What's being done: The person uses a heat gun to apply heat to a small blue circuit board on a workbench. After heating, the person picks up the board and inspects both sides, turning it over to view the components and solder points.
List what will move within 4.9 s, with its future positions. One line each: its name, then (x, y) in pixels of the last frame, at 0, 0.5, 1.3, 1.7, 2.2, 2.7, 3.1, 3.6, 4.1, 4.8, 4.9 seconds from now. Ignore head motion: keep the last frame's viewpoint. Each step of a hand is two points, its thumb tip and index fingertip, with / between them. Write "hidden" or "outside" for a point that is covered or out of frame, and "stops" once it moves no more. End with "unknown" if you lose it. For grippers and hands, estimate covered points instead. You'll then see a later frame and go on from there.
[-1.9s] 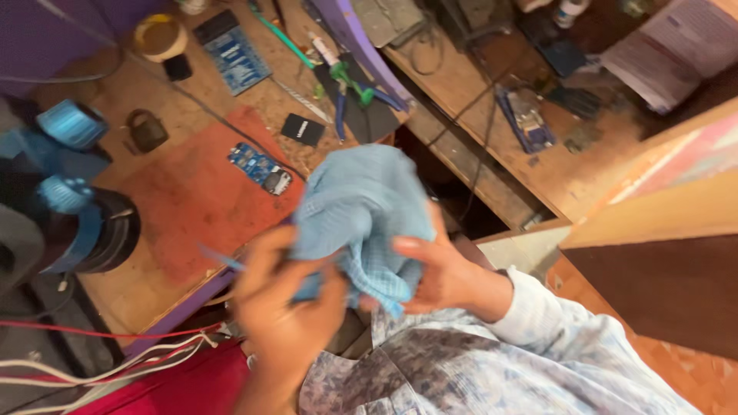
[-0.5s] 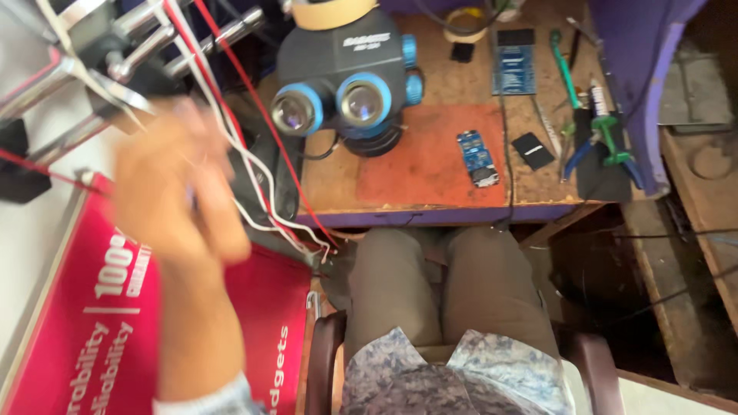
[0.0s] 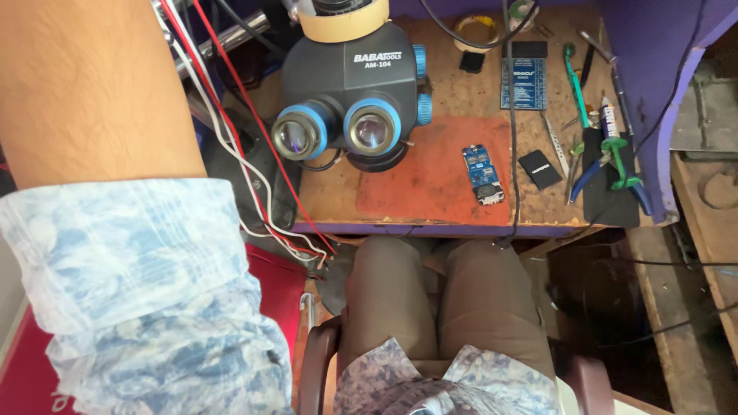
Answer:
black heat gun: hidden hidden (451, 403) (607, 398) (676, 414) outside (714, 362) (606, 290) (558, 301) (479, 309) (477, 303)
small blue circuit board: (482, 175) (482, 175) (482, 175) (482, 175) (482, 175) (482, 175) (495, 189) (452, 224) (428, 216) stops
thin black cable: (513, 156) (513, 156) (513, 156) (513, 156) (550, 207) hidden hidden hidden hidden hidden hidden

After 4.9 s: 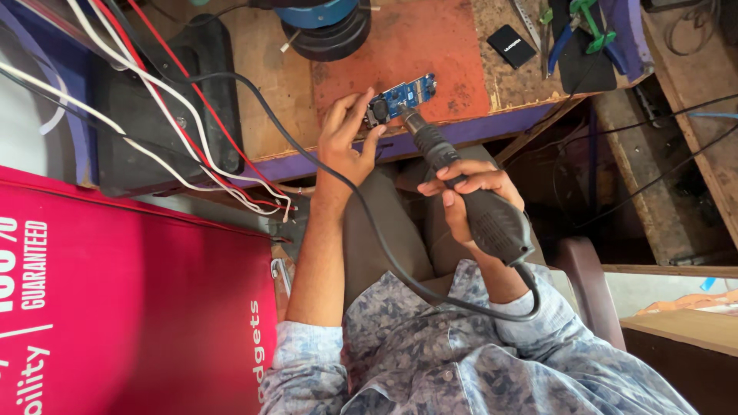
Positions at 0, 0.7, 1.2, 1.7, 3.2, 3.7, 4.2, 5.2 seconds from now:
black heat gun: (470, 191) (462, 189) (458, 184) (462, 188) (465, 192) (503, 190) (535, 171) (529, 163)
small blue circuit board: (402, 99) (396, 100) (395, 99) (395, 100) (399, 99) (412, 90) (446, 65) (448, 62)
left hand: (382, 128)/(371, 89) (381, 128)/(372, 91) (380, 128)/(371, 90) (381, 128)/(370, 89) (377, 124)/(369, 87) (386, 122)/(380, 85) (409, 114)/(401, 71) (408, 113)/(401, 80)
right hand: (447, 191)/(463, 187) (437, 190)/(453, 187) (435, 184)/(449, 183) (436, 185)/(449, 182) (438, 187)/(450, 184) (471, 184)/(488, 180) (498, 172)/(519, 164) (490, 166)/(510, 154)

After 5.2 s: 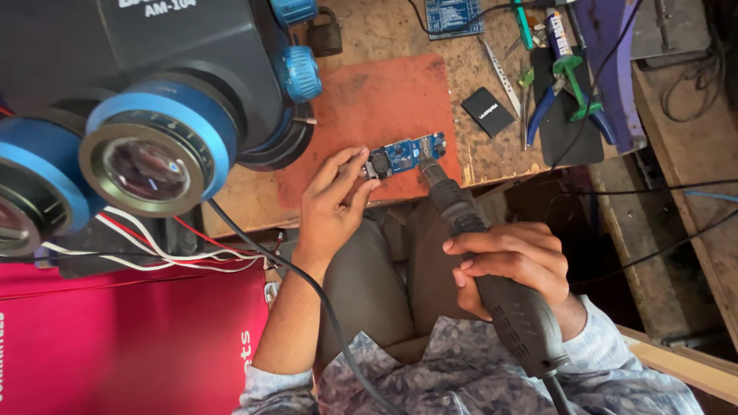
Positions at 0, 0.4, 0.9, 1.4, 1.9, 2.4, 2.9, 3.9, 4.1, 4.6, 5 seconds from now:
black heat gun: (496, 271) (504, 275) (511, 274) (507, 282) (494, 276) (473, 264) (472, 261) (474, 264) (474, 266) (480, 259) (481, 251)
black and blue microscope: (138, 81) (138, 81) (114, 83) (104, 106) stops
left hand: (376, 181)/(365, 150) (349, 173)/(305, 174) (283, 148)/(152, 134) (289, 176)/(239, 163) (382, 184)/(360, 155) stops
right hand: (455, 266)/(474, 263) (463, 267)/(483, 266) (469, 267)/(491, 267) (462, 272)/(484, 273) (452, 268)/(470, 268) (438, 262)/(454, 263) (436, 259)/(450, 259) (437, 263)/(451, 259) (439, 265)/(451, 261) (442, 257)/(454, 254) (442, 250)/(456, 245)

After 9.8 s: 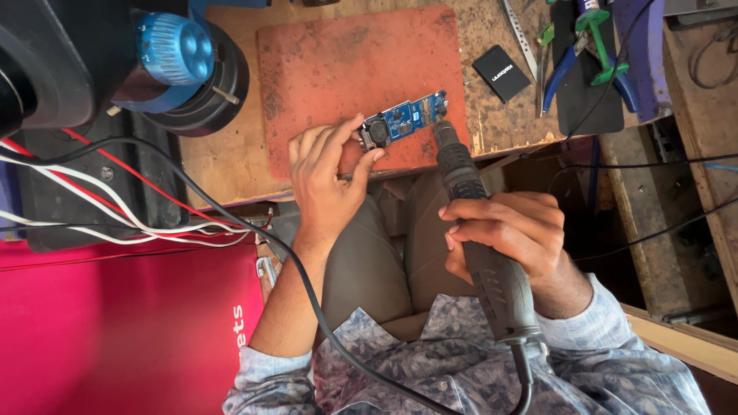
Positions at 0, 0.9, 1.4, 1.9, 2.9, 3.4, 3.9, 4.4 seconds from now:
right hand: (451, 227)/(462, 229) (453, 223)/(464, 220) (454, 221)/(463, 220) (448, 221)/(463, 217) (446, 235)/(461, 234) (455, 226)/(465, 222) stops

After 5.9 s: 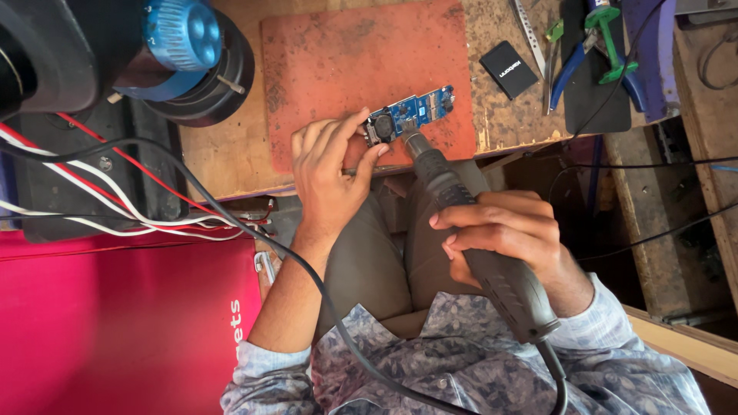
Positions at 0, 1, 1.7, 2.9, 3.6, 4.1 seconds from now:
black heat gun: (484, 239) (487, 229) (492, 235) (502, 223) (501, 227) (494, 232)
right hand: (448, 242)/(458, 236) (448, 234)/(459, 228) (454, 236)/(468, 233) (458, 224)/(479, 219) (455, 231)/(475, 223) (452, 239)/(468, 228)

